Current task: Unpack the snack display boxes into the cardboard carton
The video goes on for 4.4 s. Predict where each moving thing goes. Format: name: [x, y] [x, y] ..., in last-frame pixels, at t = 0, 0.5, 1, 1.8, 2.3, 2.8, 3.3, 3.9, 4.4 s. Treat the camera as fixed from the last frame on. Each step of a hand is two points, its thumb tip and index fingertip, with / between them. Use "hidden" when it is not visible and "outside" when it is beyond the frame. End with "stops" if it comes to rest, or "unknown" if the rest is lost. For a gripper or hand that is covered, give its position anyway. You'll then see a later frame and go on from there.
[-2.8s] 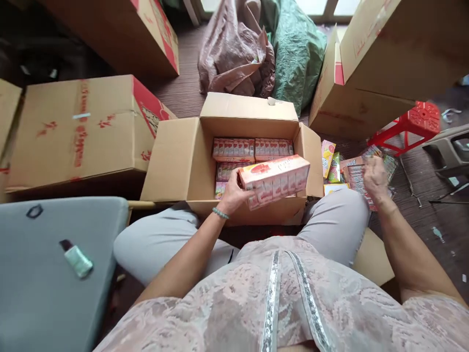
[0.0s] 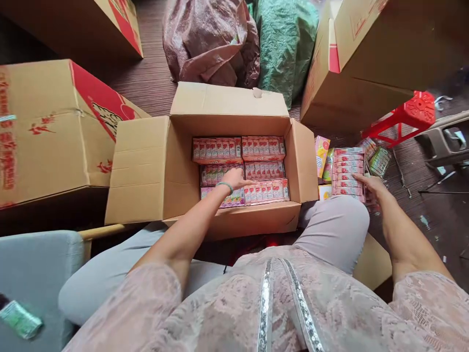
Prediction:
pink grapefruit snack box: [265, 192] [264, 194] [264, 199] [266, 216] [254, 231] [258, 221] [255, 222] [407, 151] [365, 198]
left hand: [257, 183]/[243, 177] [268, 185]/[255, 185] unknown

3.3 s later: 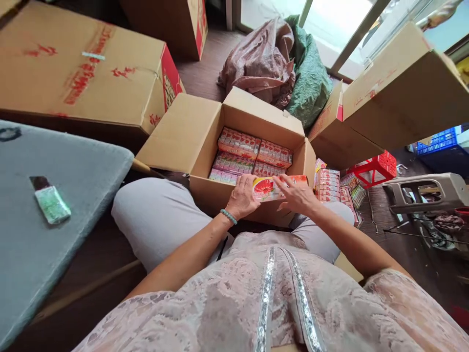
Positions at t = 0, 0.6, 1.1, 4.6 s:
pink grapefruit snack box: [280, 187] [377, 171] [345, 211] [349, 209]
pink grapefruit snack box: [275, 154] [275, 154] [275, 154] [280, 170]
left hand: [259, 196]/[259, 178] [257, 203]/[251, 187] [252, 200]/[245, 187] [258, 183]/[254, 164]
right hand: [282, 200]/[278, 176] [374, 179]/[391, 179] [348, 209]/[353, 215] [323, 156]/[315, 149]

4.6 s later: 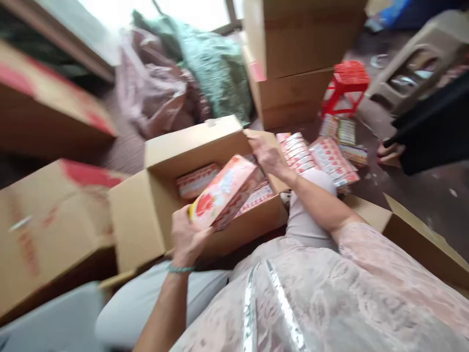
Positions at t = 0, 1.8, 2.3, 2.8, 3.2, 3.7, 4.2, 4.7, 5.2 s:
pink grapefruit snack box: [225, 192] [235, 214] [314, 112] [307, 124] stops
pink grapefruit snack box: [197, 181] [197, 181] [197, 181] [197, 181] [197, 181] [200, 200] [208, 185] [238, 210] [238, 212]
small cutter blade: hidden hidden hidden hidden [260, 156] [255, 154] [251, 148] hidden hidden
left hand: [212, 222]/[194, 209] [230, 233]/[206, 219] [240, 228]/[232, 217] [214, 200]/[208, 194] [207, 184]/[198, 169] [202, 208]/[199, 191] [196, 204]/[187, 194] [233, 226]/[213, 216] [224, 224]/[216, 216]
right hand: [247, 148]/[239, 145] [240, 217]/[228, 205] [301, 119]/[306, 97] [295, 131]/[298, 134] [250, 156]/[257, 159] [248, 156]/[253, 159] [247, 150]/[247, 148] [236, 221]/[235, 221] [223, 231]/[227, 227]

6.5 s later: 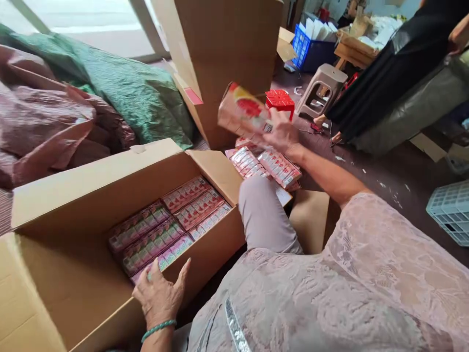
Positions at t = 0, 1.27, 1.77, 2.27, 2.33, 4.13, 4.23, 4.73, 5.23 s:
pink grapefruit snack box: [247, 115] [260, 127] stops
purple passion fruit snack box: [152, 245] [152, 245] [158, 244] [162, 243] [164, 240] hidden [144, 244] [205, 224] [214, 208]
small cutter blade: hidden [222, 139] [187, 161] [180, 168] [177, 169] [179, 172] [177, 175] hidden hidden
left hand: [184, 262]/[155, 260] [189, 244]/[179, 258] unknown
right hand: [256, 128]/[270, 114] [212, 146]/[221, 150] [168, 165]/[188, 172] [161, 172]/[184, 181] [158, 174]/[181, 183] [175, 173]/[178, 175] [174, 175]/[179, 181] [185, 239]/[185, 243] [164, 258]/[171, 255]

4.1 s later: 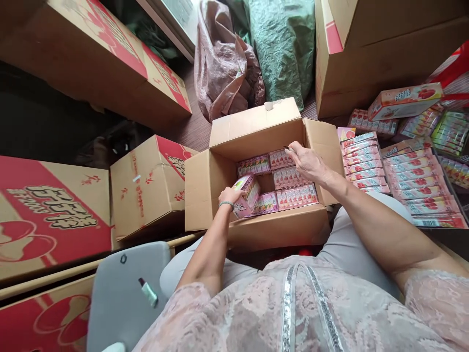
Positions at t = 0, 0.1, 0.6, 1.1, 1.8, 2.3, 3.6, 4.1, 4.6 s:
purple passion fruit snack box: hidden [250, 187] [285, 206] [292, 200] [292, 195] [282, 186] [373, 116] stops
pink grapefruit snack box: [290, 177] [290, 177] hidden hidden hidden hidden hidden hidden [280, 188]
small cutter blade: [291, 151] [289, 155] hidden hidden hidden hidden [308, 145] [311, 142] [304, 137]
right hand: [288, 151]/[289, 152] [287, 156]/[288, 161] [277, 227]/[274, 224] [259, 233]/[263, 227] [310, 196]/[320, 194] [287, 203]/[279, 184] [296, 146]/[301, 152] [298, 142]/[303, 143] [306, 144]/[299, 148]

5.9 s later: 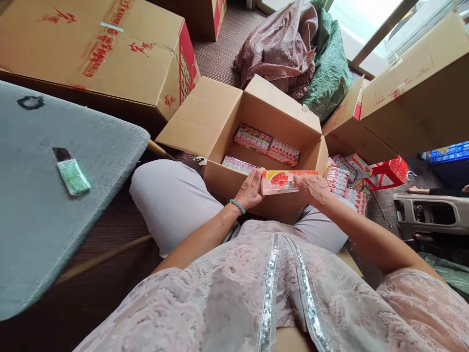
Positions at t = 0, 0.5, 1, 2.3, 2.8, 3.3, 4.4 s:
pink grapefruit snack box: [289, 182] [281, 179] [300, 148] [349, 172] stops
pink grapefruit snack box: [274, 185] [274, 185] [274, 185] hidden [269, 191] [268, 191] [284, 171]
small cutter blade: hidden [326, 175] hidden [312, 159] [314, 161] [316, 159] [326, 157]
left hand: [265, 189]/[267, 172] [260, 186]/[260, 168] [259, 180]/[255, 167] unknown
right hand: [304, 183]/[300, 184] [317, 179]/[320, 176] [323, 162]/[329, 152] [311, 158]/[311, 161] [313, 159]/[314, 162] [315, 157]/[315, 160] [328, 159]/[319, 157]

